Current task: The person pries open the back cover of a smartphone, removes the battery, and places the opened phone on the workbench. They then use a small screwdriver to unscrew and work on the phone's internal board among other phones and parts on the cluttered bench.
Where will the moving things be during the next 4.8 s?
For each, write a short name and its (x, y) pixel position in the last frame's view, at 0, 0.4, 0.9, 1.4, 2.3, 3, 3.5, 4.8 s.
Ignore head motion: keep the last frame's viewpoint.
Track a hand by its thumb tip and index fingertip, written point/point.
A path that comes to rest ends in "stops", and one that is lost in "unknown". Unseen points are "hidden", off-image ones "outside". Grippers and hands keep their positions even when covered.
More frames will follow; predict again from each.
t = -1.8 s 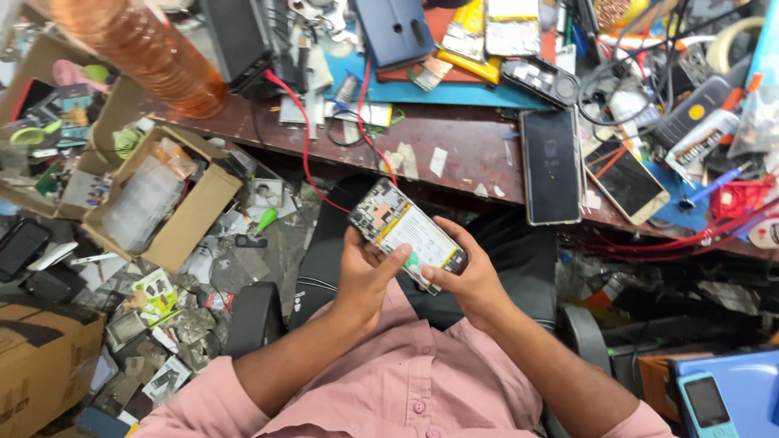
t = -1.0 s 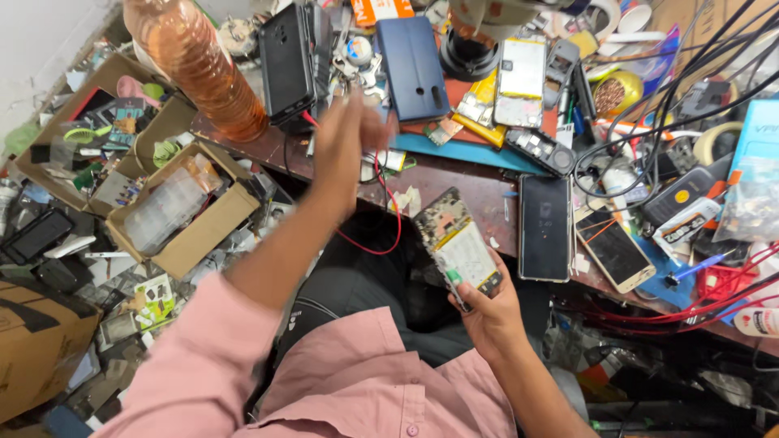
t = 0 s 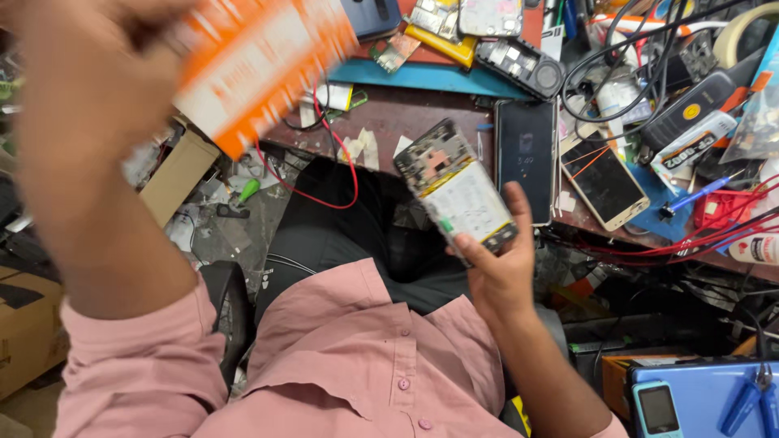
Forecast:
opened smartphone with exposed battery: (456, 191) (443, 178) (411, 142) (407, 150) (407, 150) (416, 145) (429, 151) (408, 140)
flat orange Mercury package: (354, 104) (373, 155) (428, 118) (417, 112) stops
right hand: (458, 240)/(504, 187) (453, 223)/(530, 156) (418, 160)/(481, 87) (528, 179)/(469, 146) (420, 243)/(431, 242) (437, 256)/(453, 286) (414, 262)/(430, 285) (393, 263)/(408, 269)

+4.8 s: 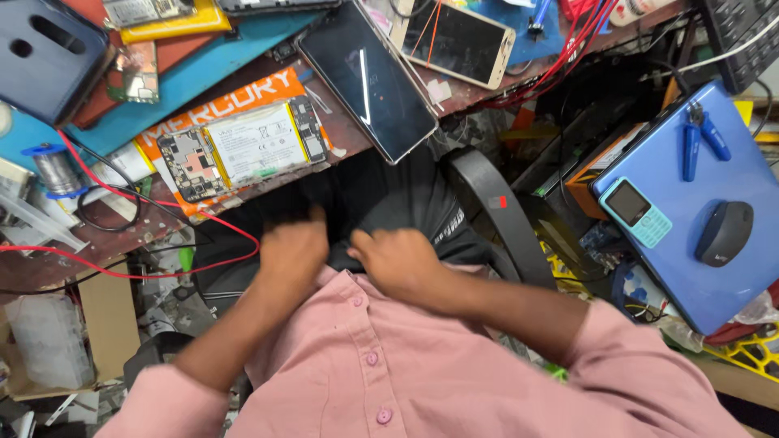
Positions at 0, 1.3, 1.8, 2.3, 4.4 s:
dark blue phone back cover: (44, 55) (44, 55) (44, 55) (40, 12) (379, 149)
left hand: (320, 232)/(319, 210) (223, 170)/(201, 173) (77, 91)/(52, 69) outside (186, 199)/(88, 137)
right hand: (339, 245)/(357, 238) (349, 237)/(363, 226) (346, 253)/(329, 229) (344, 253)/(330, 235) (465, 149)/(468, 157)

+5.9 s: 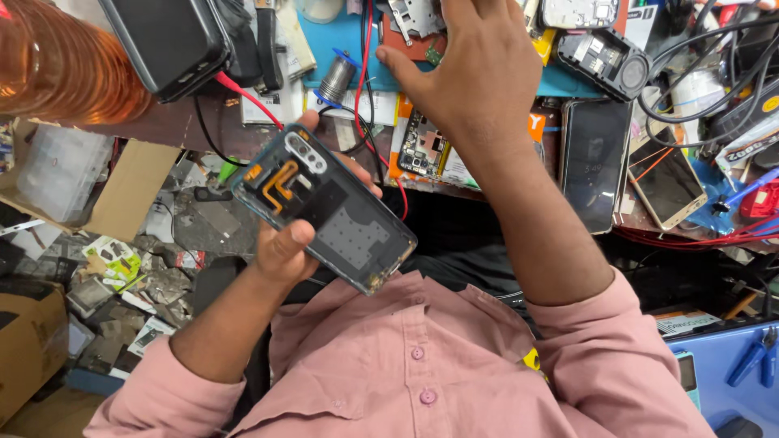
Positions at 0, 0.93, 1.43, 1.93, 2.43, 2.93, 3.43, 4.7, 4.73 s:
opened smartphone with exposed battery: (428, 146) (428, 146) (428, 146) (428, 146) (428, 146) (428, 146) (473, 155) (466, 151) (466, 151)
grey and black motherboard cover plate: (416, 17) (434, 64) (505, 151) (495, 221) (440, 216) (478, 210) (528, 204) (431, 141) (430, 140)
left hand: (305, 229)/(311, 115) (337, 186)/(356, 155) (385, 100)/(376, 58) (493, 186)/(491, 134) (421, 208)/(419, 212) (428, 182)/(423, 180) (432, 179)/(430, 176) (409, 179)/(393, 146) (411, 184)/(393, 148)
right hand: (392, 52)/outside (437, 102)/(461, 22) (516, 185)/(563, 110) (518, 235)/(539, 169) (440, 250)/(468, 197) (470, 233)/(514, 197) (505, 234)/(578, 208) (441, 184)/(491, 112) (439, 184)/(487, 111)

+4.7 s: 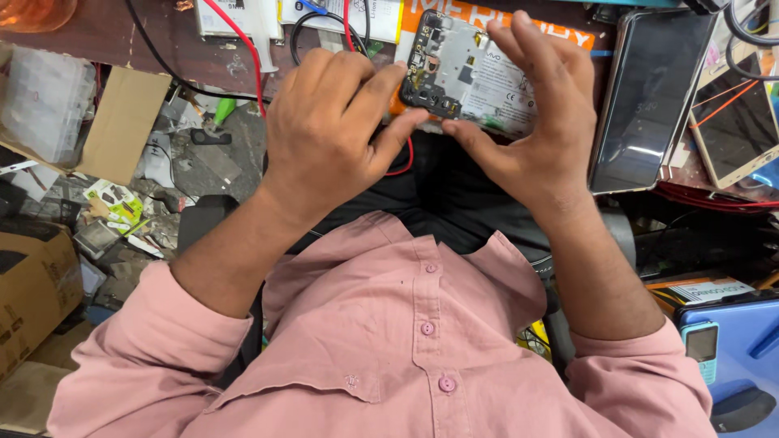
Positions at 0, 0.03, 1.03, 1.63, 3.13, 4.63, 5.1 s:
left hand: (413, 115)/(394, 69) (415, 121)/(394, 73) (448, 137)/(432, 24) (436, 109)/(429, 22) (452, 121)/(446, 113) (487, 140)/(488, 93) (469, 145)/(485, 73)
right hand: (452, 123)/(525, 22) (451, 123)/(520, 20) (442, 125)/(523, 9) (449, 130)/(467, 65) (448, 241)/(480, 234) (491, 223)/(509, 232) (470, 231)/(524, 248)

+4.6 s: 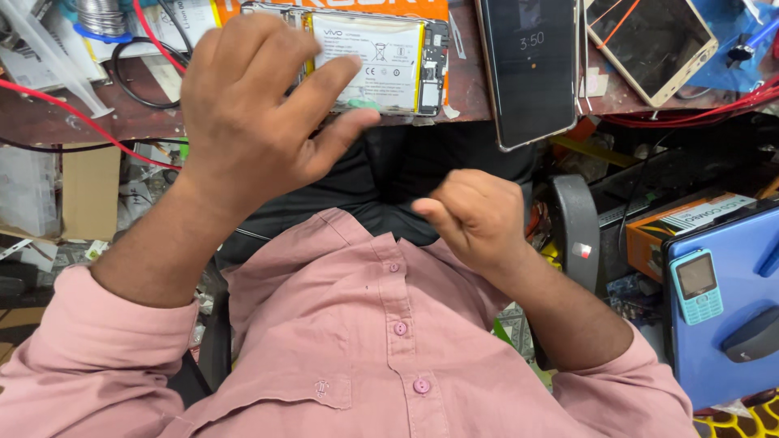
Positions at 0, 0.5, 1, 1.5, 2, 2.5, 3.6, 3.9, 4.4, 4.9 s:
opened smartphone with exposed battery: (359, 61) (369, 65) (372, 65) (374, 63) (351, 68) (349, 67) (366, 89) (371, 90) (376, 86) (338, 68)
small blue screwdriver: (757, 38) (757, 38) (757, 38) (757, 38) (752, 41) hidden (612, 121) (603, 154) (551, 179) (507, 191)
left hand: (364, 118)/(340, 66) (359, 126)/(341, 44) (370, 120)/(347, 40) (371, 121)/(349, 37) (352, 119)/(330, 50) (351, 121)/(328, 53) (344, 145)/(344, 66) (341, 143)/(344, 67) (358, 147)/(345, 52) outside
right hand: (414, 204)/(438, 208) (392, 217)/(451, 222) (410, 192)/(455, 202) (450, 113)/(461, 109) (738, 21)/(752, 51) outside (641, 122)/(658, 110) (612, 156)/(671, 152) (544, 193)/(695, 181) (508, 198)/(624, 193)

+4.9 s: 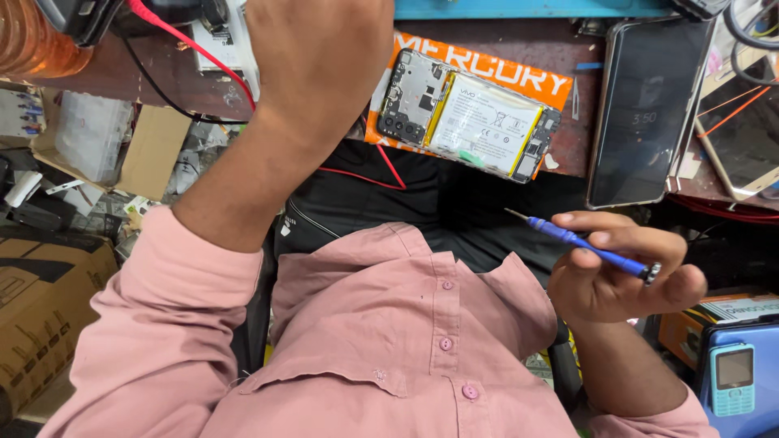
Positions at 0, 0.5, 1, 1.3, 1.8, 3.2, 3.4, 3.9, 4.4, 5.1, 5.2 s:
small blue screwdriver: (587, 247) (579, 245) (596, 252) (591, 248) (546, 238) (411, 143) (412, 136) (436, 148) (439, 145) (429, 157) (428, 156)
left hand: outside/(356, 14) outside (349, 19)/(333, 19) (360, 115)/(341, 110) (435, 225)/(424, 216) (404, 168)/(410, 152) (403, 168)/(414, 143) (397, 170)/(413, 147) stops
right hand: (582, 253)/(706, 274) (557, 252)/(665, 266) (574, 252)/(686, 272) (584, 248)/(696, 270) (561, 244)/(654, 241) (442, 150)/(456, 140) (440, 147)/(461, 130) (445, 155)/(485, 140) (452, 153)/(489, 129) (446, 160)/(482, 148) (444, 164)/(484, 148)

